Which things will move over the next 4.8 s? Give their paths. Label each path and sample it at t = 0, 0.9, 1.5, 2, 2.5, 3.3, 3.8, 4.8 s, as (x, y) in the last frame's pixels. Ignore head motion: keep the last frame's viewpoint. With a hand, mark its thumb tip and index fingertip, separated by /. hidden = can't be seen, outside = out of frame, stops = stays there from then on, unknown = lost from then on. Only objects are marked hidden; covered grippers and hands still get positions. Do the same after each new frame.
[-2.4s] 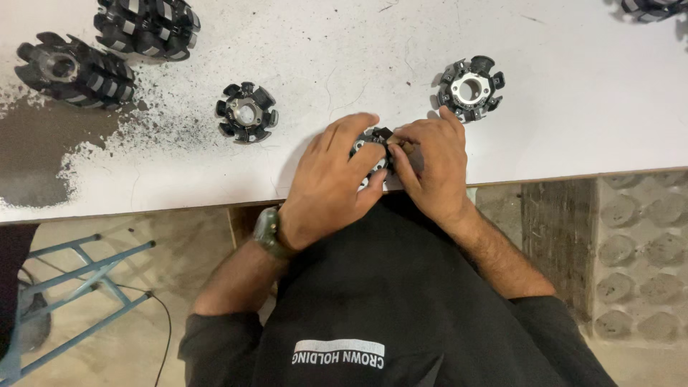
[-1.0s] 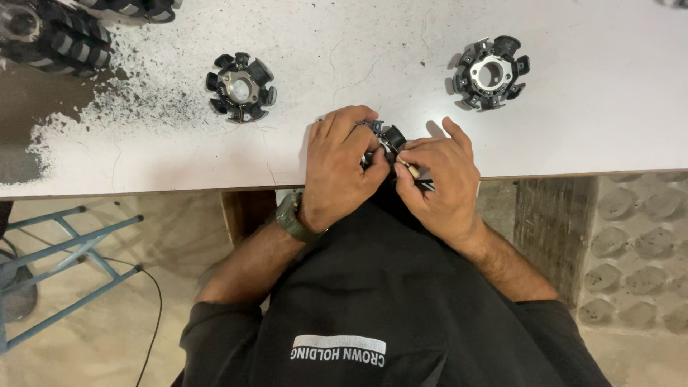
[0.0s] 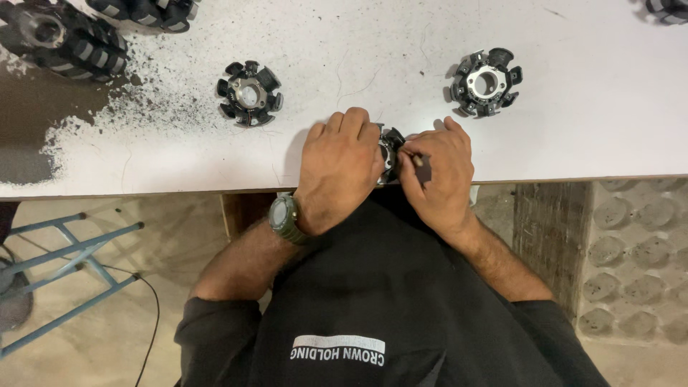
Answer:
small knife with cream handle: (414, 158) (414, 161) (409, 169) (419, 159) (485, 118) (398, 155) (391, 168) (389, 167)
black stator with metal hub: (381, 154) (397, 148) (385, 152) (393, 155) (478, 104) stops
black stator with metal hub: (248, 94) (248, 94) (248, 94) (248, 94) (341, 139) (360, 150) stops
left hand: (378, 154)/(373, 139) (373, 145)/(374, 128) (365, 153)/(366, 139) (351, 145)/(346, 142) (371, 145)/(330, 107) (361, 158)/(363, 137) (358, 157)/(358, 145) (361, 154)/(359, 147)
right hand: (404, 155)/(410, 146) (402, 154)/(407, 147) (396, 163)/(400, 156) (411, 154)/(412, 148) (482, 118)/(494, 113) (389, 152)/(392, 144) (383, 164)/(386, 154) (381, 164)/(382, 155)

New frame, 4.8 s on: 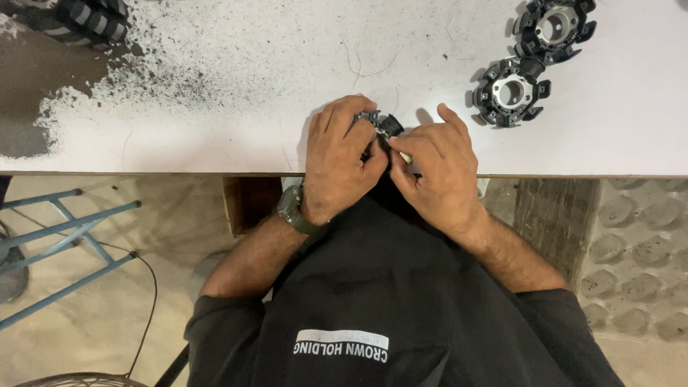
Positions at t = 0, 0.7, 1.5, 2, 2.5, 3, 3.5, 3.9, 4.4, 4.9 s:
small knife with cream handle: (403, 156) (410, 148) (406, 160) (408, 165) (410, 176) (409, 170) (394, 156) (492, 121) (512, 106) (504, 127)
black stator with metal hub: (375, 139) (374, 143) (385, 151) (386, 152) (392, 152) (392, 151) (390, 149) (477, 116) (499, 101) (502, 101)
black stator with metal hub: outside outside outside hidden hidden hidden hidden hidden (188, 3) (379, 135)
black stator with metal hub: outside outside outside hidden hidden hidden hidden hidden (202, 13) (202, 12)
black stator with metal hub: outside outside outside hidden hidden hidden hidden hidden (214, 26) (213, 36)
left hand: (374, 141)/(372, 133) (364, 138)/(364, 117) (370, 145)/(370, 132) (369, 153)/(368, 146) (378, 151)/(379, 135) (369, 156)/(370, 145) (365, 156)/(366, 147) unknown
right hand: (395, 152)/(397, 143) (398, 145)/(404, 136) (395, 155)/(399, 146) (397, 157)/(403, 153) (399, 165)/(406, 162) (396, 162)/(402, 159) (393, 158)/(397, 153) (484, 117)/(491, 115) (504, 104)/(514, 103) (495, 131)/(514, 128)

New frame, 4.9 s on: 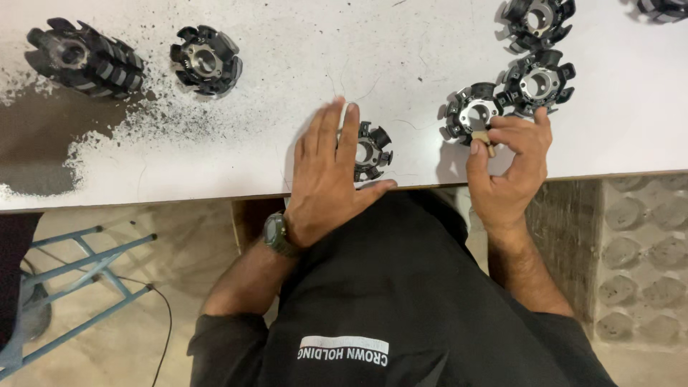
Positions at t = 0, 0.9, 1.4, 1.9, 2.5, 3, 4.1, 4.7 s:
small knife with cream handle: (483, 138) (395, 164) (395, 160) (394, 164) (400, 155) (398, 156) (390, 168) (380, 156)
black stator with metal hub: (362, 152) (364, 152) (366, 153) (366, 153) (362, 153) (361, 154) (373, 161) (374, 160)
left hand: (386, 179)/(358, 113) (367, 161)/(364, 152) (367, 153)/(361, 150) (368, 154)/(363, 150) (362, 152)/(355, 134) (349, 150)/(352, 137) (356, 162)/(357, 147) (359, 167)/(361, 153)
right hand: (476, 142)/(491, 138) (388, 161)/(387, 151) (388, 162)/(388, 151) (388, 162)/(385, 153) (390, 153)/(393, 144) (388, 154)/(391, 144) (381, 162)/(383, 159) (383, 159)/(379, 154)

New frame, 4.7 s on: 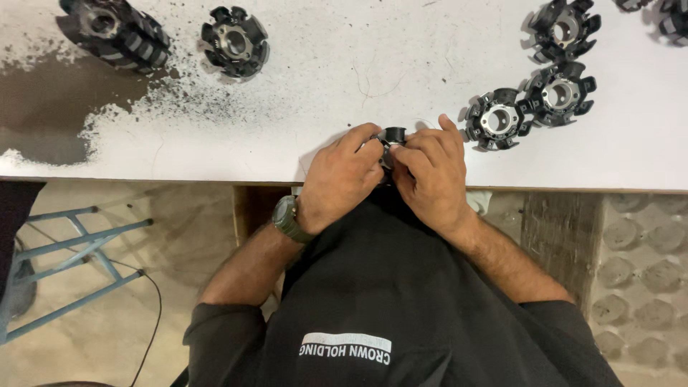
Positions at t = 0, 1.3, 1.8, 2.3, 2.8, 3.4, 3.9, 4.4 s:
small knife with cream handle: (397, 154) (501, 99) (425, 156) (411, 164) (416, 162) (418, 170) (416, 165) (423, 155)
black stator with metal hub: (391, 157) (486, 101) stops
black stator with metal hub: (233, 42) (327, 102) (386, 146) (385, 147) (388, 146) (390, 148) (391, 149) (386, 152)
left hand: (375, 163)/(377, 149) (353, 126)/(318, 47) (394, 160)/(391, 137) (382, 152)/(379, 142) (391, 147)/(388, 138) (386, 151)/(381, 144) (387, 151)/(381, 143) (386, 150)/(376, 133)
right hand: (398, 157)/(397, 152) (496, 104)/(507, 97) (425, 162)/(435, 152) (405, 161)/(405, 149) (409, 159)/(413, 149) (409, 164)/(414, 157) (408, 161)/(410, 152) (414, 152)/(419, 145)

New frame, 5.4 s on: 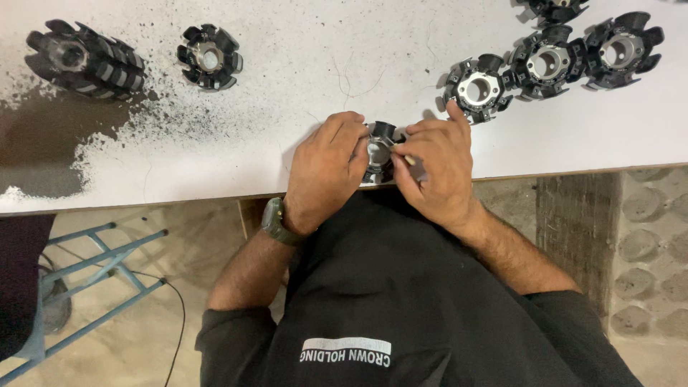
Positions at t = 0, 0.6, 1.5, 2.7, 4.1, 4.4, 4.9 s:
small knife with cream handle: (407, 158) (400, 165) (417, 156) (391, 158) (385, 156) (383, 155) (386, 150)
black stator with metal hub: (377, 153) (375, 155) (412, 117) (411, 81) stops
black stator with metal hub: (210, 57) (210, 57) (255, 84) (353, 142) (357, 145) stops
left hand: (365, 145)/(365, 130) (357, 153)/(359, 139) (286, 102)/(245, 34) (357, 149)/(350, 132) (355, 148)/(350, 146) (353, 149)/(345, 145) (351, 142)/(343, 129)
right hand: (395, 154)/(398, 147) (389, 158)/(391, 152) (415, 151)/(412, 146) (385, 155)/(386, 145) (377, 154)/(375, 147) (378, 154)/(375, 146) (379, 149)/(379, 142)

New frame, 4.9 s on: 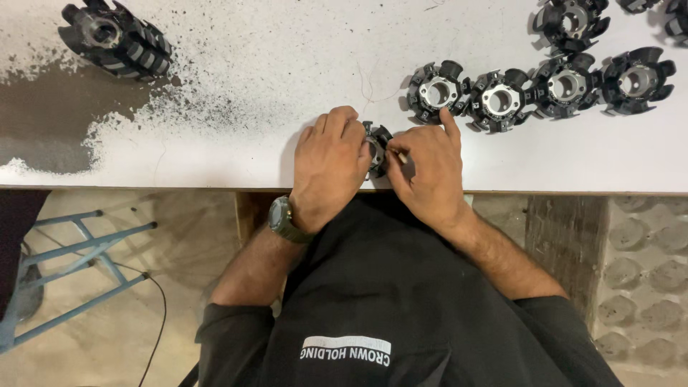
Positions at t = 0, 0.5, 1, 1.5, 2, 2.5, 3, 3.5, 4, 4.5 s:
small knife with cream handle: (400, 156) (399, 156) (398, 159) (394, 163) (390, 166) (445, 133) (443, 131) (424, 159) (456, 157) (427, 155)
black stator with metal hub: (368, 151) (366, 151) (370, 156) (372, 157) (374, 159) (426, 133) (450, 68) stops
black stator with metal hub: (102, 30) (102, 30) (102, 30) (102, 30) (102, 30) (102, 30) (166, 71) (211, 101) (383, 144) (386, 144)
stack of black stators: (133, 49) (133, 49) (133, 49) (133, 49) (133, 49) (133, 49) (184, 81) (225, 106) stops
left hand: (366, 146)/(359, 132) (357, 142)/(358, 130) (362, 147)/(362, 135) (355, 152)/(355, 143) (355, 161)/(354, 149) (313, 135)/(310, 128) unknown
right hand: (392, 155)/(394, 147) (390, 156)/(393, 148) (389, 158)/(390, 148) (384, 161)/(385, 152) (382, 162)/(381, 154) (435, 126)/(436, 119) (442, 136)/(452, 125) (423, 161)/(431, 151) (453, 162)/(467, 151) (425, 160)/(437, 148)

